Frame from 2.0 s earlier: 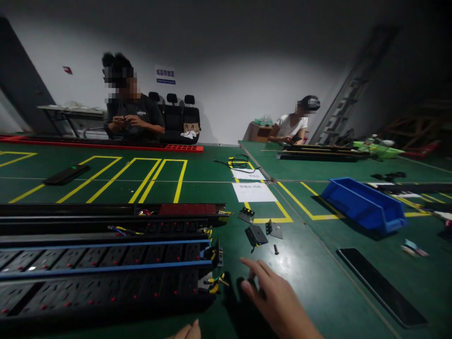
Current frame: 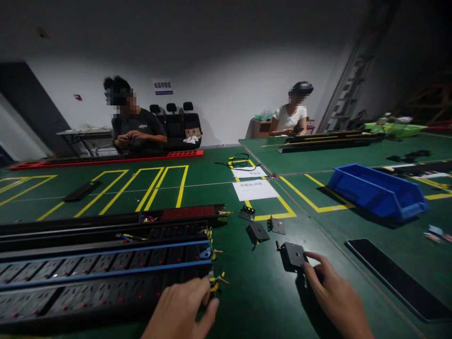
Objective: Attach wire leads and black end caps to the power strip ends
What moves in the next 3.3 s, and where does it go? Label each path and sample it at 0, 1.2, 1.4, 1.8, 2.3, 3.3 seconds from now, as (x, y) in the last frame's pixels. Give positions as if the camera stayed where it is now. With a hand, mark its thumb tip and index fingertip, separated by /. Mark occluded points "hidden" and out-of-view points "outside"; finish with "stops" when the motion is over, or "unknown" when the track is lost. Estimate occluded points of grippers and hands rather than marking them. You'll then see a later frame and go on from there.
short yellow-green wire lead: hidden hidden (207, 239) (251, 249) (259, 269) (259, 269)
left hand: (206, 297)/(206, 306) (204, 247)/(203, 251) (207, 242)/(205, 248) (259, 272)/(257, 274) (213, 271)/(216, 274) (207, 274)/(212, 278)

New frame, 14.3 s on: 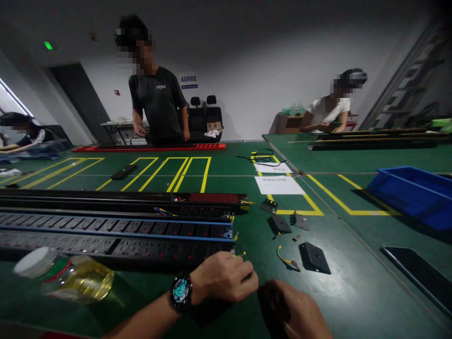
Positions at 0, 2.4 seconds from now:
left hand: (250, 274)/(250, 278) (231, 242)/(234, 248)

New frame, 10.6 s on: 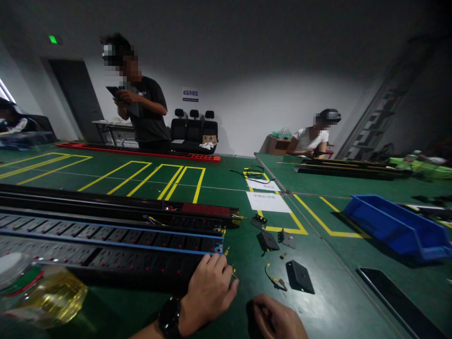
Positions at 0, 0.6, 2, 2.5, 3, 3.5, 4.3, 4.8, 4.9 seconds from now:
black square end cap: (299, 277) (299, 277) (299, 277) (319, 309) (290, 305) (238, 285) (238, 283) (242, 279) (243, 279)
left hand: (235, 279)/(230, 280) (227, 278)/(228, 280) (224, 274)/(228, 279) (224, 274)/(228, 278) (225, 276)/(228, 279) (230, 278)/(229, 281) (241, 290)/(229, 280) (230, 282)/(228, 282) (228, 279)/(228, 282)
right hand: (253, 307)/(251, 313) (254, 306)/(251, 312) (283, 295)/(281, 272) (323, 317)/(323, 309) (302, 308)/(294, 301) (246, 294)/(237, 281) (243, 298)/(241, 274) (247, 296)/(242, 271) (248, 296)/(242, 271)

